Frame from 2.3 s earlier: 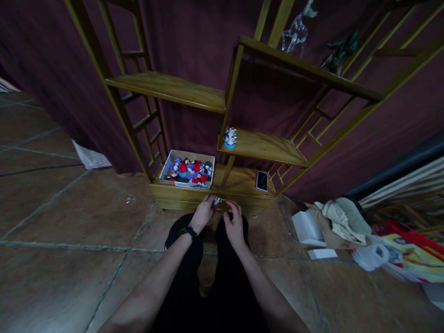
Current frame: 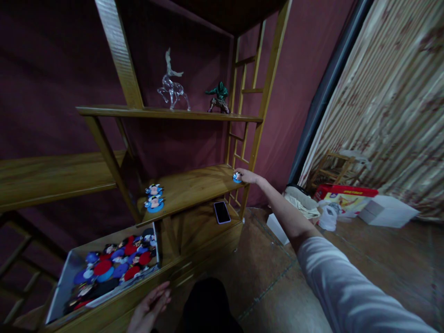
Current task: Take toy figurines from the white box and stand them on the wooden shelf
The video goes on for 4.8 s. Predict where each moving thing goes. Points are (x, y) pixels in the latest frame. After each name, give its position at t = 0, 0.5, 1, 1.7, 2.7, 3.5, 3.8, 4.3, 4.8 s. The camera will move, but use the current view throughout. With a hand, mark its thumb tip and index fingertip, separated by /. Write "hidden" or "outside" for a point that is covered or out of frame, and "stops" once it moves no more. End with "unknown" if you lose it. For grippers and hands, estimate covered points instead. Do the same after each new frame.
left hand: (169, 293)/(170, 286) (168, 297)/(168, 290) (142, 278)/(145, 273) (23, 306)/(7, 305) (23, 306)/(13, 301) (38, 296)/(29, 292) (42, 294)/(34, 289) (46, 293)/(38, 288) (41, 294)/(35, 289)
right hand: (240, 178)/(234, 174) (206, 270)/(203, 272) (178, 295)/(182, 294) (105, 270)/(97, 273) (135, 264)/(125, 272) (147, 260)/(138, 271) (141, 261)/(126, 265) (126, 276)/(117, 278) (122, 262)/(124, 256)

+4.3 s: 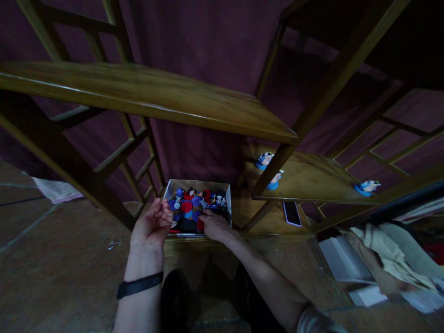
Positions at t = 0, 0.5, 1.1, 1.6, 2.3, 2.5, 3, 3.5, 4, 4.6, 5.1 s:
small figurine with light blue base: (188, 215) (188, 215) (188, 215) (188, 215) (189, 213) (190, 212) (191, 211) (213, 210) (213, 208) (214, 205) (215, 204)
left hand: (162, 208)/(159, 201) (159, 207)/(157, 200) (154, 209)/(151, 201) (155, 208)/(151, 201) (195, 210)/(194, 206) (206, 212)/(205, 207) (194, 215)/(187, 206) (213, 216)/(210, 207) (211, 215)/(209, 206) (210, 211)/(209, 208) (212, 211)/(211, 207)
right hand: (206, 224)/(198, 220) (202, 208)/(203, 202) (187, 213)/(193, 203) (186, 216)/(191, 205) (211, 213)/(206, 208) (216, 219)/(205, 214) (217, 207)/(215, 206) (222, 203)/(218, 199) (216, 207)/(214, 200) stops

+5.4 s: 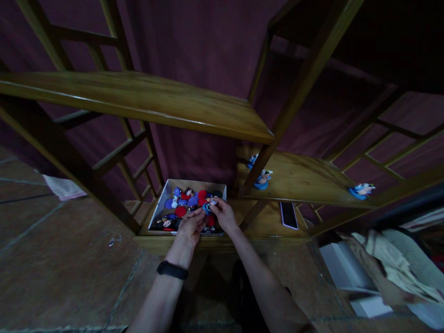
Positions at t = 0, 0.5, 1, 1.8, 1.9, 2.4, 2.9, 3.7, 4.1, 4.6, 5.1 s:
right hand: (211, 206)/(210, 200) (211, 208)/(208, 200) (210, 211)/(206, 204) (215, 209)/(213, 201) (216, 209)/(213, 202) (212, 215)/(212, 209) (215, 212)/(214, 210) (217, 210)/(217, 209) (216, 208)/(214, 209) (214, 210)/(214, 202) (213, 214)/(213, 207)

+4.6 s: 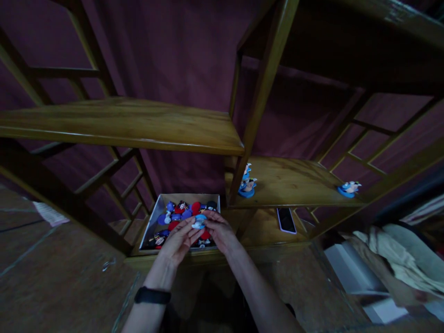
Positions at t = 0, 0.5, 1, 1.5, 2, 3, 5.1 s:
small figurine with light blue base: (199, 222) (199, 228) (194, 226) (204, 218) (204, 216) (201, 223) (214, 291)
left hand: (196, 224)/(196, 218) (196, 229)/(195, 223) (192, 224)/(190, 224) (202, 227)/(199, 217) (204, 226)/(201, 218) (199, 227)/(196, 222) (209, 299)/(209, 289)
right hand: (205, 223)/(205, 214) (204, 227)/(204, 220) (200, 227)/(198, 222) (207, 219)/(206, 218) (206, 221)/(205, 213) (204, 225)/(201, 219) outside

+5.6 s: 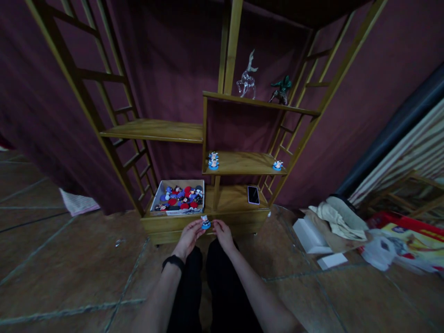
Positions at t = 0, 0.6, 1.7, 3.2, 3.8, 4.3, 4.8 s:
left hand: (204, 224)/(204, 221) (213, 227)/(212, 221) stops

